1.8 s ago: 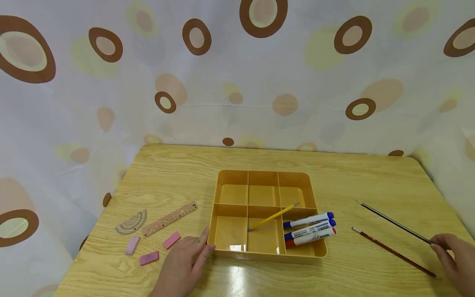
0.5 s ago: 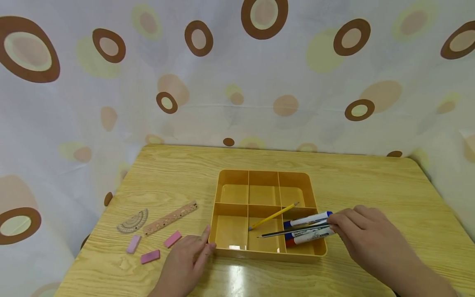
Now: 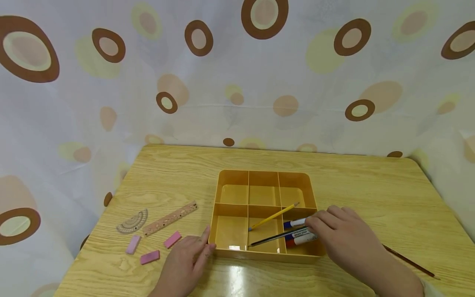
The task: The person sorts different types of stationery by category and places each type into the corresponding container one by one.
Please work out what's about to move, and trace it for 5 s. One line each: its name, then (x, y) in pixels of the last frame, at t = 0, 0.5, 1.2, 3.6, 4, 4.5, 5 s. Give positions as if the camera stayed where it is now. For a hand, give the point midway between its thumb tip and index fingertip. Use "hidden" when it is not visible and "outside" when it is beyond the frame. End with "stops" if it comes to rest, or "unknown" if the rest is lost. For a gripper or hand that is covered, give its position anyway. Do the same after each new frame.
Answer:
black striped pencil: (281, 235) (274, 231) (273, 219) stops
red striped pencil: (397, 254) (397, 254) (397, 254) (396, 244) (392, 221) (330, 221) (285, 231)
right hand: (310, 225) (300, 215) (322, 207) (424, 253) (423, 233) (366, 228) (318, 225)

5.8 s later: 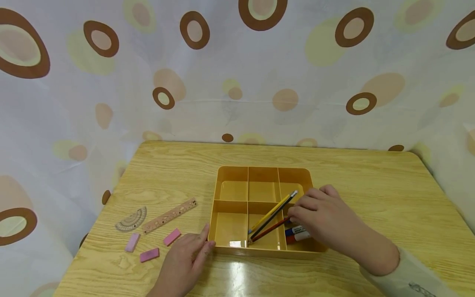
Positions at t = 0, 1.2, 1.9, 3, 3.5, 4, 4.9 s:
left hand: (218, 230) (219, 231) (218, 230) (218, 230) (182, 224) (141, 218) (141, 220)
right hand: (294, 217) (330, 225) (335, 232) (325, 238) stops

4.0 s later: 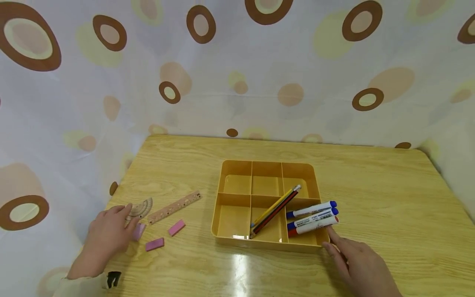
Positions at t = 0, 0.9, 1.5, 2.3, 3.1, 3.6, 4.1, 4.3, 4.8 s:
clear protractor: (141, 209) (141, 209) (142, 207) (142, 210) (169, 198) (203, 201) (227, 208) (231, 208) (234, 212)
left hand: (146, 210) (147, 211) (151, 209) (150, 204) (175, 196) (207, 199) (230, 204) (235, 205) (237, 206)

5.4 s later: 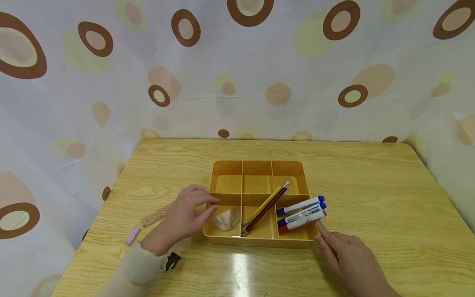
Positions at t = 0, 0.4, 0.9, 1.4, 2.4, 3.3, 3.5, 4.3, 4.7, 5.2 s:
translucent pink ruler: (158, 215) (158, 215) (158, 215) (158, 215) (164, 208) (169, 208) (171, 208) (178, 201) (194, 209) (206, 213)
left hand: (225, 204) (205, 203) (168, 209) (153, 220) (154, 222) (159, 223) (160, 219) (159, 215) (176, 221) (187, 217)

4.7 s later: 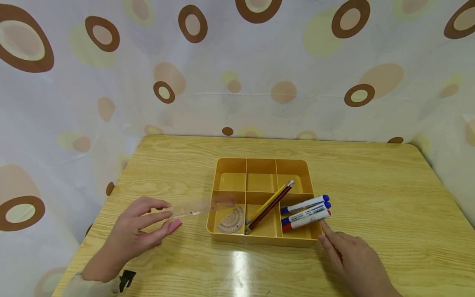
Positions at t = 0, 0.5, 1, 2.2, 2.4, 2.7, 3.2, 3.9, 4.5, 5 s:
translucent pink ruler: (200, 206) (211, 210) (216, 208) (220, 203) stops
light pink eraser: (136, 230) (136, 230) (136, 230) (136, 230) (136, 230) (136, 230) (136, 230) (136, 228) (138, 228) (145, 216)
left hand: (181, 217) (191, 214) (201, 207) (181, 202) (162, 212) (143, 224) (146, 233) (150, 234) (146, 232) (151, 220)

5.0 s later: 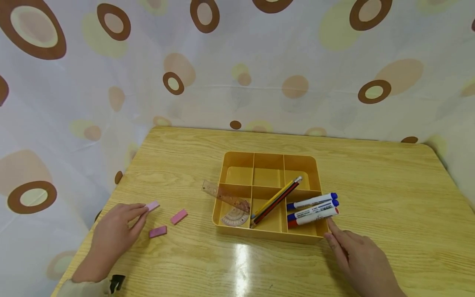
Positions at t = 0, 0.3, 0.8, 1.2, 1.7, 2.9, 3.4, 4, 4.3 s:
light pink eraser: (151, 206) (164, 195) (189, 176) (208, 169) (222, 166) (240, 174) stops
left hand: (158, 210) (168, 199) (192, 180) (211, 171) (224, 167) (208, 176) (175, 210) (171, 233) (170, 233)

